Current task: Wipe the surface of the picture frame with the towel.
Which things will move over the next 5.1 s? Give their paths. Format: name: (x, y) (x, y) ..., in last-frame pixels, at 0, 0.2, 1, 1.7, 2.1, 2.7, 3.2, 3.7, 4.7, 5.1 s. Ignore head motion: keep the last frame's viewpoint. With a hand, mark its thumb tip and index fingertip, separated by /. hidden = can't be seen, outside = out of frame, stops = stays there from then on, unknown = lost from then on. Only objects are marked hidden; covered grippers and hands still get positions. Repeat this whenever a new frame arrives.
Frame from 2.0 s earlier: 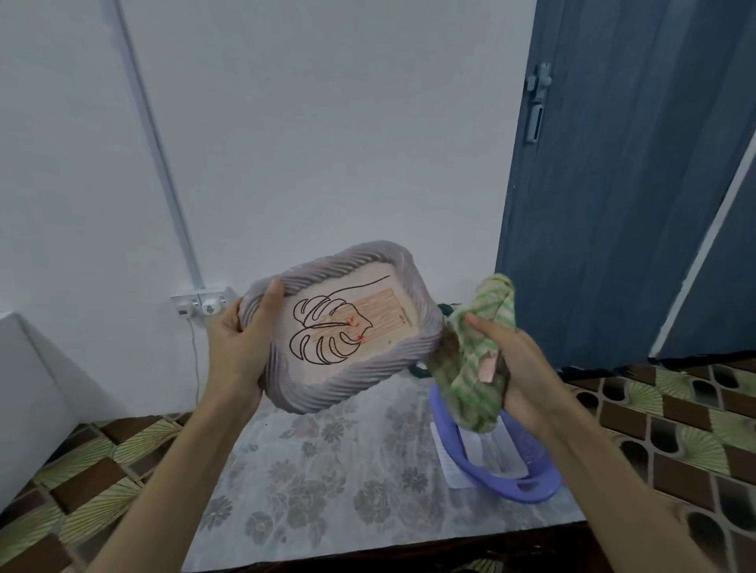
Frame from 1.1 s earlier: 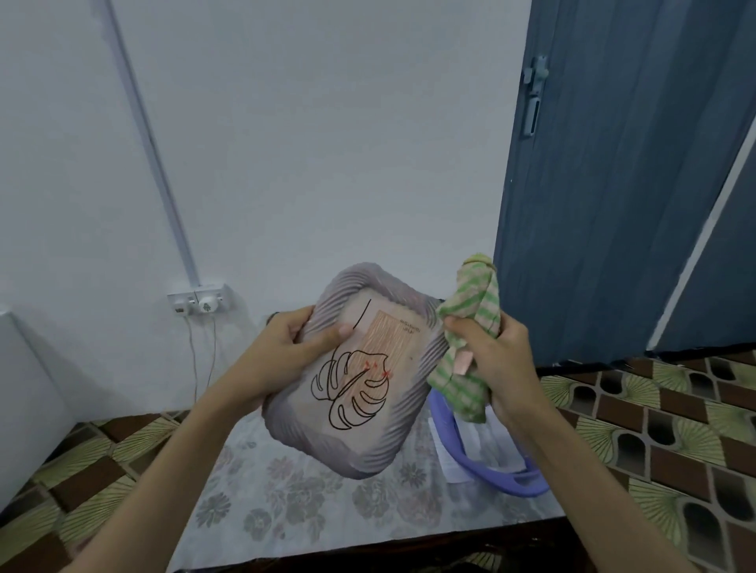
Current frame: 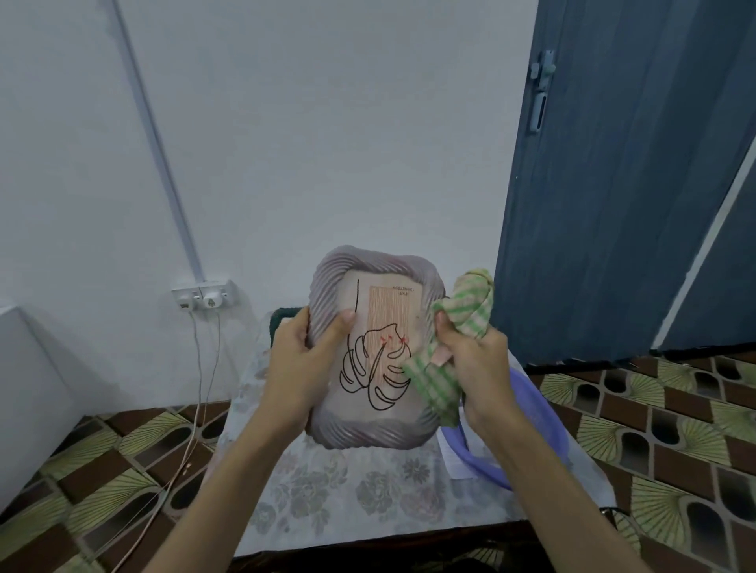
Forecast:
gray picture frame with leaf print: (377, 348) (370, 347) (368, 355) (370, 370) (362, 363) (371, 372) (378, 374) (371, 374) (364, 388) (335, 380)
green checked towel: (451, 343) (443, 343) (424, 332) (436, 328) (428, 350) (441, 371) (464, 343) (439, 336) (455, 334) (468, 359)
left hand: (349, 310)/(353, 317) (342, 311)/(346, 318) (338, 319)/(339, 329) (336, 336)/(337, 341) (331, 331)/(338, 340) (344, 338)/(349, 345) (343, 338)/(343, 346) (344, 336)/(340, 340) (347, 348)/(343, 352) (326, 343)/(325, 339)
right hand: (435, 313)/(432, 317) (414, 343)/(429, 318) (417, 329)/(435, 312) (427, 316)/(436, 307) (419, 334)/(428, 324) (421, 368)/(442, 327) (447, 308)/(455, 316) (421, 319)/(439, 288) (437, 306)/(440, 297) (458, 344)/(450, 333)

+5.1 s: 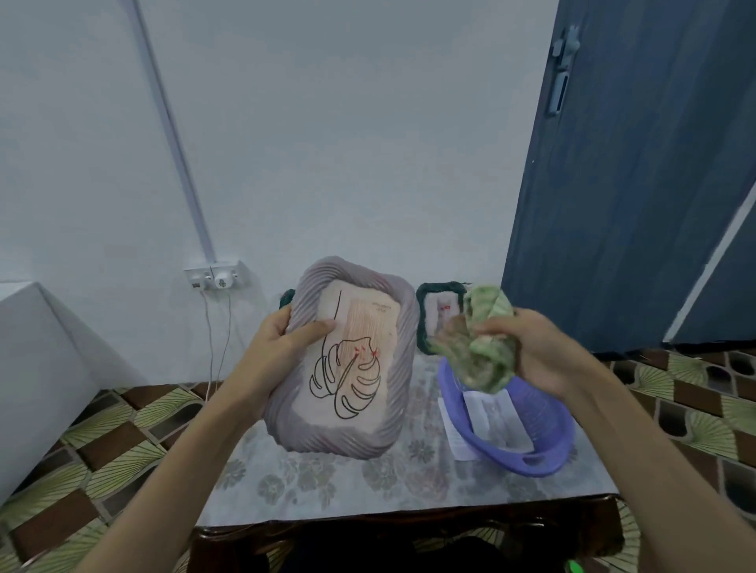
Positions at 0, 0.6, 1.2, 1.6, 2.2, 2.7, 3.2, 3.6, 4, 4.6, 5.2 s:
gray picture frame with leaf print: (345, 357) (356, 370) (372, 369) (371, 378) (378, 379) (376, 382) (372, 387) (371, 392) (364, 395) (381, 399) (377, 385)
green checked towel: (478, 340) (511, 344) (469, 330) (479, 350) (490, 357) (482, 356) (490, 368) (491, 374) (484, 377) (498, 383) (493, 360)
left hand: (337, 320)/(336, 316) (351, 329)/(352, 320) (380, 320)/(379, 312) (376, 327)/(382, 320) (378, 327)/(384, 321) (382, 329)/(384, 323) (381, 334)/(391, 330) (390, 344)/(389, 330) (382, 346)/(382, 335) (404, 347)/(394, 340) (392, 334)/(390, 328)
right hand: (469, 325)/(461, 314) (505, 277)/(512, 296) (450, 303)/(444, 276) (449, 321)/(435, 308) (462, 304)/(442, 308) (445, 293)/(464, 322) (441, 312)/(452, 328) (446, 312)/(460, 336) (441, 326)/(438, 332) (454, 301)/(450, 329) (486, 320)/(465, 312)

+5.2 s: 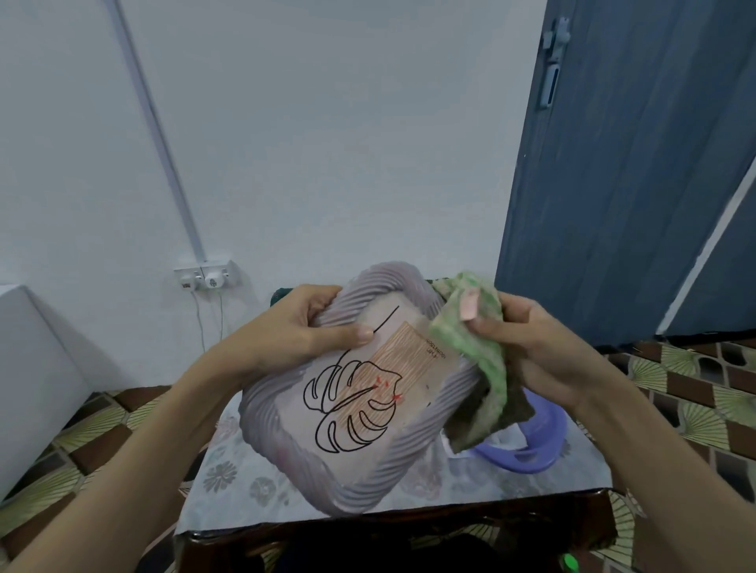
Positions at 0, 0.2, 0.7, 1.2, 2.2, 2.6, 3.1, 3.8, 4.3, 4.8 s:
gray picture frame with leaf print: (360, 388) (364, 395) (356, 401) (370, 417) (374, 454) (364, 431) (362, 424) (365, 424) (366, 407) (369, 351)
green checked towel: (478, 360) (486, 364) (480, 370) (474, 354) (481, 376) (478, 388) (495, 379) (488, 372) (493, 379) (497, 370)
left hand: (375, 335)/(374, 329) (381, 340)/(383, 329) (381, 348)/(375, 336) (400, 356)/(381, 341) (409, 396)/(393, 388) (405, 377)/(390, 370) (382, 362)/(384, 358) (392, 364)/(383, 360) (387, 350)/(379, 342) (352, 310)/(351, 310)
right hand: (470, 320)/(450, 311) (439, 295)/(438, 310) (427, 310)/(432, 331) (399, 294)/(412, 316) (422, 329)/(432, 339) (417, 335)/(426, 346) (449, 338)/(439, 324) (436, 319)/(479, 336) (440, 307)/(439, 324) (490, 291)/(463, 303)

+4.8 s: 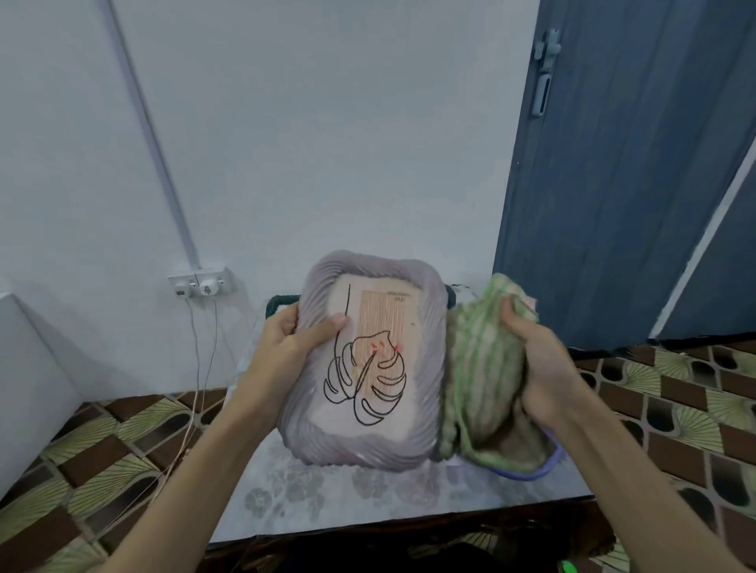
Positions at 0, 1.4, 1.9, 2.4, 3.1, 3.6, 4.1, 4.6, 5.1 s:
gray picture frame with leaf print: (366, 360) (376, 332) (365, 336) (379, 340) (372, 336) (376, 350) (361, 303) (341, 315) (353, 347)
green checked towel: (494, 378) (501, 385) (490, 360) (483, 370) (491, 401) (486, 403) (411, 419) (417, 433) (406, 381)
left hand: (349, 319)/(348, 318) (316, 299)/(332, 299) (310, 308)/(325, 306) (328, 321)/(343, 316) (324, 312)/(334, 308) (330, 327)/(334, 317) (323, 306)/(324, 297) (307, 325)/(306, 321) (328, 332)/(331, 321)
right hand: (486, 299)/(459, 311) (486, 306)/(473, 308) (464, 353)/(462, 334) (456, 319)/(458, 324) (473, 340)/(470, 340) (472, 331)/(472, 349) (402, 343)/(398, 345) (406, 351)/(415, 382) (359, 338)/(398, 309)

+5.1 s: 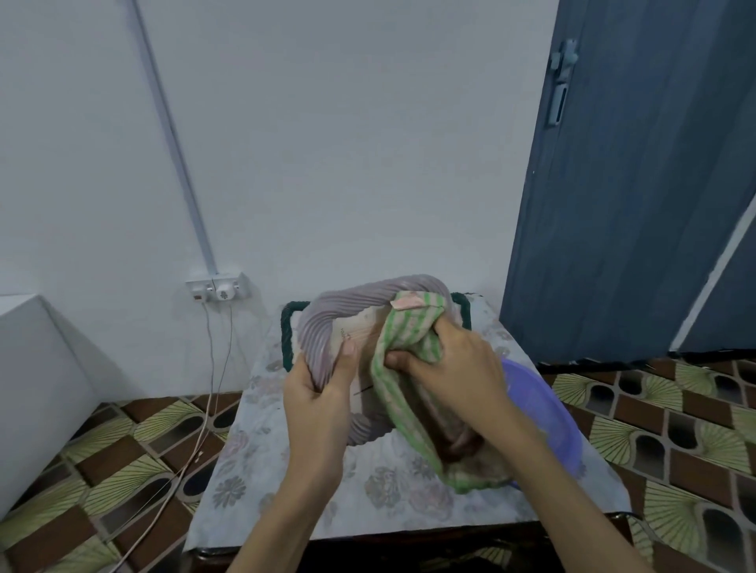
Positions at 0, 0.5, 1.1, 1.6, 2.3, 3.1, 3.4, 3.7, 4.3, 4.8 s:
gray picture frame with leaf print: (373, 354) (372, 362) (375, 366) (376, 367) (376, 385) (367, 377) (367, 383) (363, 379) (362, 395) (341, 385)
green checked towel: (425, 390) (449, 401) (426, 408) (423, 407) (455, 254) (403, 381) (391, 400) (373, 418) (387, 370) (436, 386)
left hand: (349, 340)/(353, 328) (342, 349)/(344, 340) (348, 346)/(350, 338) (341, 356)/(347, 348) (333, 366)/(334, 357) (330, 349)/(343, 365) (312, 345)/(333, 377) (304, 349)/(338, 369) (307, 349)/(333, 350) (261, 361)/(307, 354)
right hand: (380, 346)/(417, 318) (435, 321)/(436, 315) (411, 364)/(393, 368) (415, 377)/(403, 379) (522, 235)/(510, 204) (403, 380)/(394, 365) (378, 392)/(383, 374) (358, 408)/(365, 392) (384, 348)/(392, 347) (425, 360)/(440, 365)

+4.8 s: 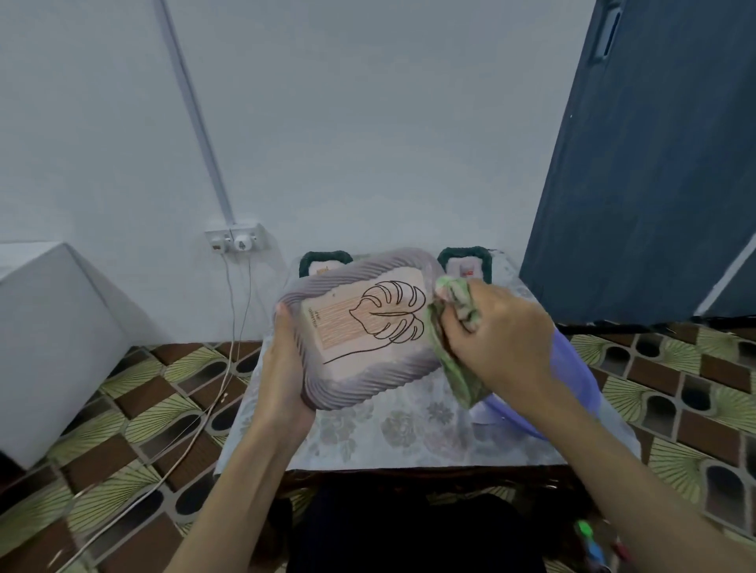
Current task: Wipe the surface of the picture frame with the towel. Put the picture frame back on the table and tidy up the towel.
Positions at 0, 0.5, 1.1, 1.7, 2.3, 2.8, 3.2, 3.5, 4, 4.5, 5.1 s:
gray picture frame with leaf print: (365, 327) (364, 360) (355, 364) (346, 346) (341, 336) (374, 309) (391, 284) (390, 264) (395, 281) stops
green checked towel: (456, 337) (407, 361) (419, 390) (457, 390) (439, 361) (418, 392) (418, 392) (418, 392) (418, 392) (418, 392) (411, 371)
left hand: (286, 300)/(331, 296) (289, 327)/(326, 324) (283, 332)/(318, 333) (269, 335)/(310, 327) (331, 321)/(332, 326) (359, 292)/(369, 302) (374, 266)/(384, 289) (368, 250)/(383, 254) (373, 271)/(384, 275) (383, 314)/(372, 314) (408, 341)/(407, 340)
right hand: (451, 304)/(467, 311) (405, 327)/(409, 327) (414, 360)/(423, 362) (468, 361)/(444, 365) (432, 317)/(427, 333) (389, 308)/(384, 311) (406, 294)/(403, 290) (397, 261)/(401, 259) (405, 281)/(411, 281) (412, 315)/(415, 315) (427, 338)/(426, 338)

